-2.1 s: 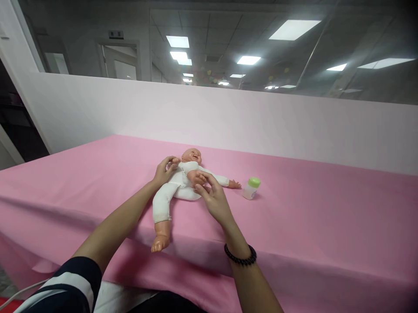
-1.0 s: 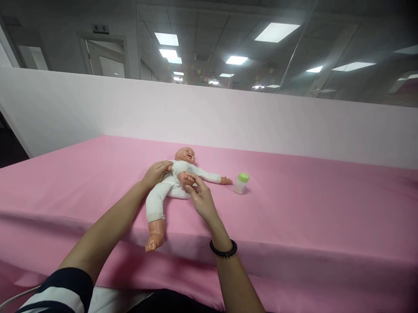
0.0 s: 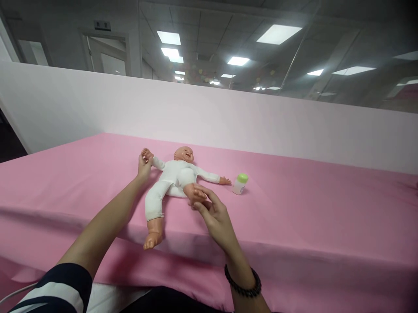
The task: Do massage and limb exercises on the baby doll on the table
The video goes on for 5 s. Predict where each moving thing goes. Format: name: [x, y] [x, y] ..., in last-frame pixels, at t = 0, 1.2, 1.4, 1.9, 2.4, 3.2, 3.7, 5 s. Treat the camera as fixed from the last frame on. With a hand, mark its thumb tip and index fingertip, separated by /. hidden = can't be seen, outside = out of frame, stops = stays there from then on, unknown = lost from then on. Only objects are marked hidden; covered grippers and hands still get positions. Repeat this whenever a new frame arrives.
left hand: [153, 157]/[149, 154] [154, 158]/[151, 153] [163, 163]/[162, 156] [165, 166]/[166, 157] [147, 155]/[146, 155] [163, 165]/[164, 158] [144, 161]/[140, 160] unknown
right hand: [195, 203]/[193, 188] [192, 232]/[187, 217] [190, 209]/[188, 194] [184, 198]/[184, 184] [195, 248]/[189, 234] [184, 199]/[185, 185] [199, 247]/[191, 236] [197, 246]/[189, 234]

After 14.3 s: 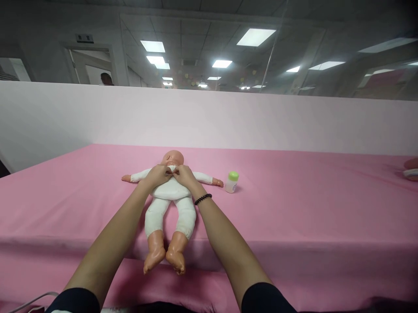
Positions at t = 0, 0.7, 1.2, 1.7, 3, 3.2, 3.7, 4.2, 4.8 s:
left hand: [171, 174]/[173, 176] [170, 178]/[170, 179] [170, 180]/[170, 182] [170, 184]/[170, 184] [169, 192]/[168, 191] [171, 186]/[170, 185] [170, 185]/[170, 184] [168, 182]/[169, 184] [172, 173]/[170, 175]
right hand: [175, 174]/[172, 177] [176, 176]/[175, 179] [175, 181]/[178, 181] [176, 183]/[181, 181] [176, 193]/[174, 190] [176, 187]/[176, 187] [176, 184]/[178, 184] [176, 182]/[177, 183] [175, 172]/[175, 175]

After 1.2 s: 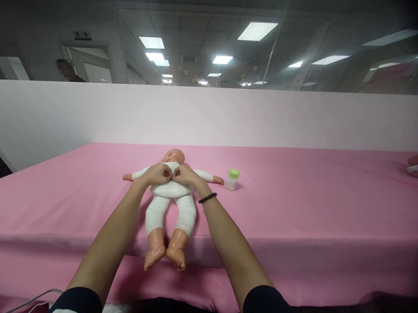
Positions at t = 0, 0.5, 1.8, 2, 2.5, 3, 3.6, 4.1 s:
left hand: [169, 178]/[169, 180] [170, 182]/[169, 182] [169, 190]/[168, 189] [171, 184]/[170, 183] [170, 183]/[170, 183] [168, 180]/[168, 182] [171, 172]/[169, 174] [169, 165]/[169, 165]
right hand: [175, 179]/[177, 180] [176, 182]/[180, 180] [176, 191]/[174, 189] [176, 185]/[176, 185] [176, 182]/[178, 182] [176, 180]/[177, 181] [174, 171]/[175, 173] [178, 166]/[175, 168]

